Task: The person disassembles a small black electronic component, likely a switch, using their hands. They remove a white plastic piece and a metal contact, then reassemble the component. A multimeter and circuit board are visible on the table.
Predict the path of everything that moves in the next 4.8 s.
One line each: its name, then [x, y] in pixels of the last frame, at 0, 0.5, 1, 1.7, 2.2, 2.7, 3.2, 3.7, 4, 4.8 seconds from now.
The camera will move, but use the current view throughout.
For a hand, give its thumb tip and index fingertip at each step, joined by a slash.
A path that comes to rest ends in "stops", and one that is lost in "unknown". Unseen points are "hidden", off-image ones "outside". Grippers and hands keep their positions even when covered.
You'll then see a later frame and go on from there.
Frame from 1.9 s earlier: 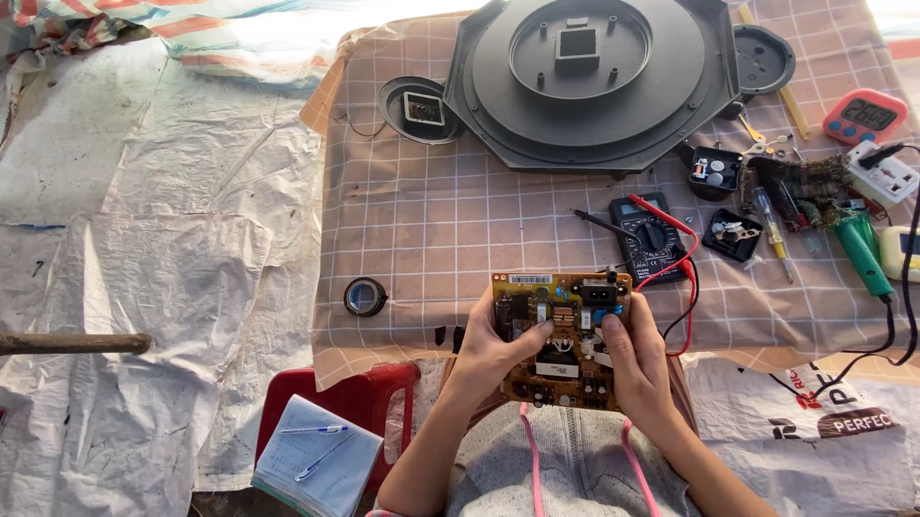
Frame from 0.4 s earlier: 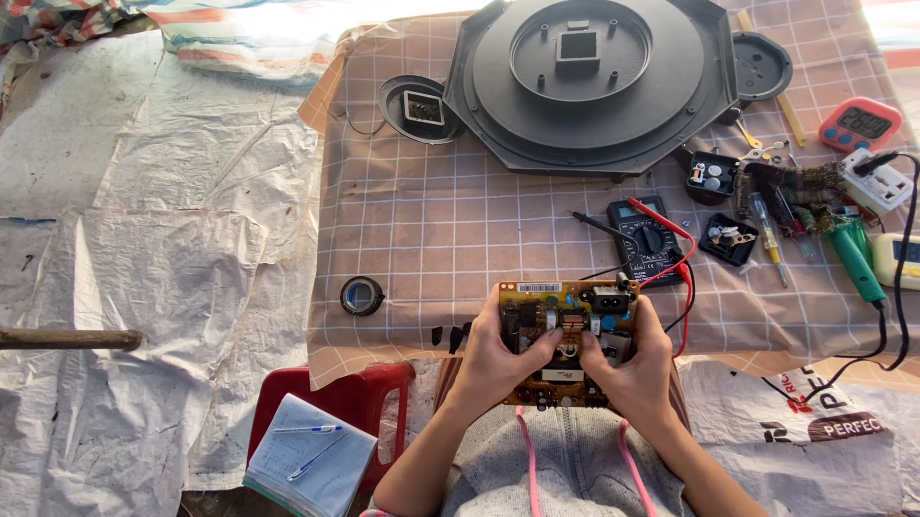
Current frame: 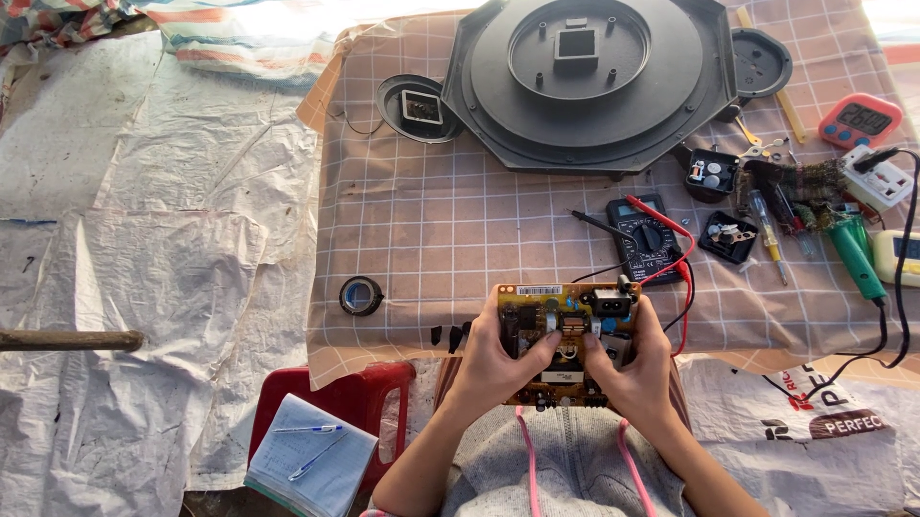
brown circuit board: [566, 346] [565, 347] [566, 348] [564, 349] [562, 348] [551, 339] [545, 305] [464, 257] [431, 235] [425, 226]
left hand: [558, 338]/[541, 306] [558, 341]/[540, 307] [562, 343]/[537, 305] [557, 334]/[542, 297] [556, 336]/[540, 303] [537, 316]/[524, 293] [505, 304]/[517, 280] [438, 256]/[437, 237] [408, 233]/[403, 216] [437, 221]/[418, 200]
right hand: [585, 333]/[599, 306] [584, 334]/[595, 306] [585, 334]/[597, 311] [584, 333]/[598, 303] [582, 332]/[593, 310] [588, 325]/[575, 305] [589, 321]/[573, 296] [655, 286]/[636, 277] [737, 251]/[749, 229] [708, 198]/[743, 131]

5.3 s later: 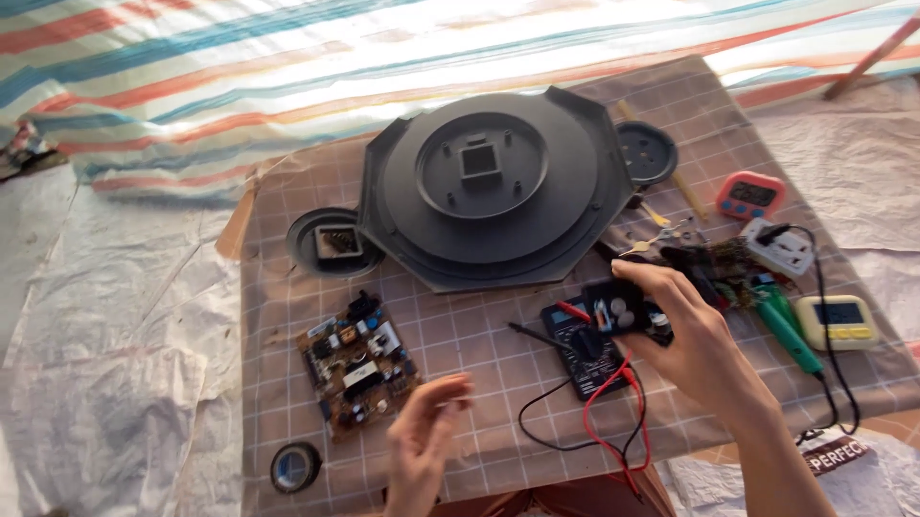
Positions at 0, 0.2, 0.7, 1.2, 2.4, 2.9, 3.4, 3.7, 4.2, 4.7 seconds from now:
black square housing with copper coil: [617, 309] [545, 389] [482, 404] [494, 407] stops
translucent white plastic gear: [625, 319] [550, 400] [487, 403] hidden [517, 415] [504, 404] [497, 412] stops
left hand: [458, 408]/[468, 383] [484, 431]/[489, 378] [467, 431]/[449, 371] [491, 436]/[470, 377] [489, 443]/[476, 381] [488, 438]/[473, 379] [492, 432]/[468, 388] stops
right hand: [619, 340]/[616, 268] [553, 416]/[533, 352] [507, 414]/[500, 395] [504, 402]/[501, 393] [532, 408]/[531, 415] [516, 393]/[508, 394] [510, 407]/[506, 407] stops

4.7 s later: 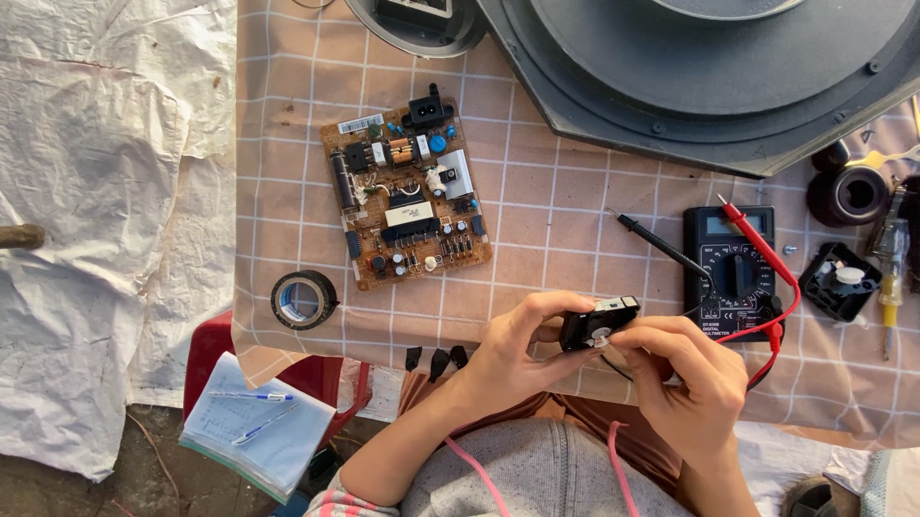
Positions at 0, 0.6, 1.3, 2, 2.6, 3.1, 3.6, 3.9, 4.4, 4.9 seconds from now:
black square housing with copper coil: [599, 323] [597, 324] [593, 328] [594, 329] [576, 307] [595, 302] [606, 316] [617, 329] [659, 396] [644, 368]
translucent white plastic gear: [599, 339] [598, 339] hidden hidden [572, 315] [587, 302] [604, 330] [614, 347] [615, 335] [616, 323]
left hand: [592, 357]/[585, 307] [591, 357]/[586, 308] [584, 353]/[577, 327] [587, 351]/[577, 333] [570, 320]/[563, 263] [585, 311]/[593, 260] [608, 344]/[593, 288] [614, 356]/[603, 310] [649, 471]/[697, 472] [623, 387]/[663, 428]
right hand: [631, 334]/[622, 341] [626, 338]/[621, 343] [617, 340]/[615, 347] [612, 342]/[610, 346] [640, 343]/[649, 319] [634, 350]/[637, 331] [617, 352]/[639, 330] [627, 355]/[649, 338] [612, 366]/[652, 327] [622, 366]/[642, 337]

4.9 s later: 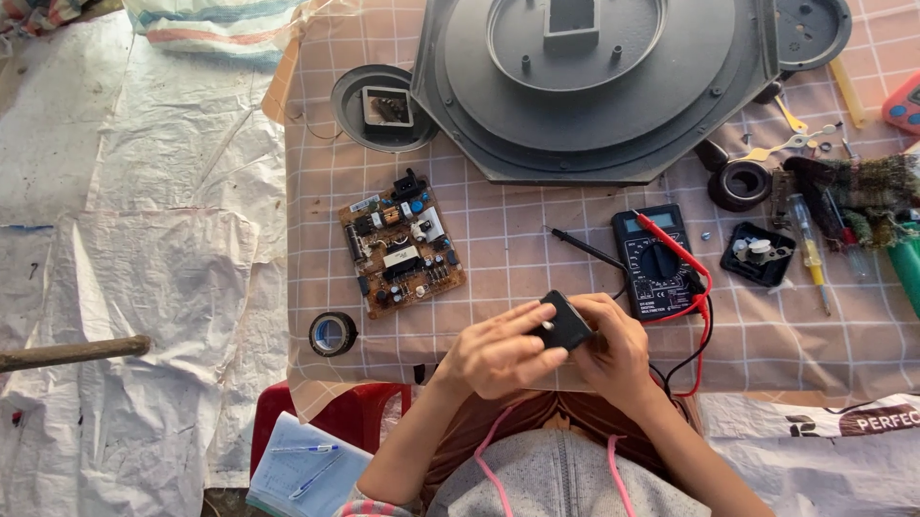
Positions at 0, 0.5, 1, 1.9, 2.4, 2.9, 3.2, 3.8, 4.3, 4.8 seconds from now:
black square housing with copper coil: [561, 323] [534, 283] [536, 283] [532, 286] [508, 305] [516, 304] [516, 304] [499, 298] stops
black square plastic cover: [758, 254] [758, 254] [753, 254] [784, 275] [577, 293] [546, 275] stops
translucent white plastic gear: [540, 297] [539, 287] [538, 284] [532, 286] [506, 307] [516, 305] [515, 306] [556, 278] [594, 267] hidden
small black bracket with white gear: [759, 247] [759, 247] [754, 247] [785, 269] [577, 290] [549, 274] stops
small translucent gear: hidden hidden hidden hidden [563, 291] [558, 287] [556, 284] [551, 278] stops
left hand: [538, 334]/[567, 356] [540, 292]/[534, 266] [536, 287]/[525, 255] [524, 321]/[523, 260] [495, 338]/[494, 277] [507, 336]/[501, 277] [507, 333]/[498, 278] [495, 327]/[486, 274] stops
right hand: [559, 334]/[562, 305] [626, 325]/[624, 316] [749, 277]/[795, 225] [759, 300]/[830, 244] [568, 321]/[581, 260] [550, 308]/[546, 270] [515, 318]/[516, 291] [556, 282]/[562, 266] [602, 273]/[599, 249] [573, 281]/[550, 259]

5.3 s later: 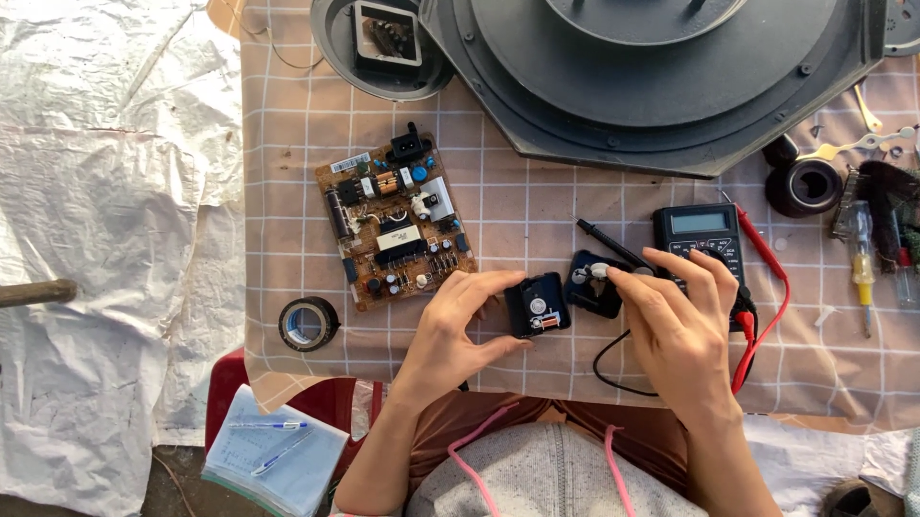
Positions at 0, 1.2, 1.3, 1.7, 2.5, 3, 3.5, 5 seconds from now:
black square housing with copper coil: [538, 304] [538, 288] [538, 289] [539, 292] [518, 296] [518, 302] [525, 312] [528, 316]
small black bracket with white gear: [599, 270] [635, 267] [640, 266] [654, 259] [656, 259] [617, 286] [605, 288] [550, 257]
left hand: [529, 343]/[520, 275] [526, 320]/[517, 259] [526, 318]/[514, 260] [534, 328]/[509, 265] [531, 345]/[482, 296] [553, 338]/[500, 261] [530, 348]/[502, 287] [533, 362]/[507, 296]
right hand: [625, 286]/[613, 273] [656, 278]/[648, 273] [659, 277]/[652, 272] [670, 274]/[665, 266] [669, 276]/[669, 275] [631, 303]/[622, 308] [629, 309]/[624, 312] [579, 278]/[576, 249]

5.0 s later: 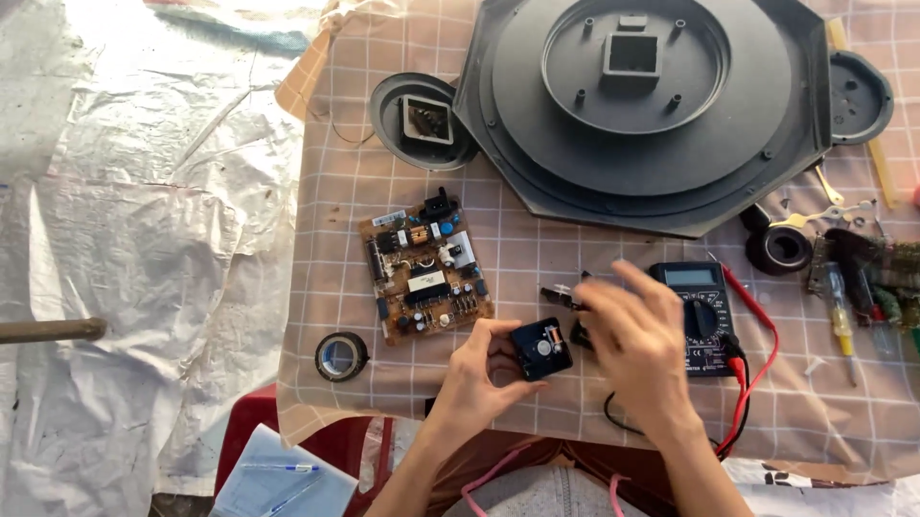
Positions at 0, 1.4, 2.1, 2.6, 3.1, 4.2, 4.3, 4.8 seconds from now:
translucent white plastic gear: hidden hidden [641, 319] [628, 346] [613, 377] [561, 354] [554, 354] [541, 370]
small translucent gear: hidden [574, 333] [549, 306] stops
left hand: [545, 390]/[522, 330] [537, 388]/[512, 330] [539, 392]/[509, 333] [539, 392]/[510, 332] [540, 393]/[511, 332] [531, 389]/[509, 333] [532, 389]/[508, 333] [525, 380]/[511, 341]
right hand: [584, 315]/[581, 289] [577, 322]/[581, 317] [652, 314]/[652, 308] [647, 326]/[654, 325] [618, 394]/[625, 390] [569, 361]/[567, 361] [573, 367]/[562, 362] [560, 365]/[553, 368]

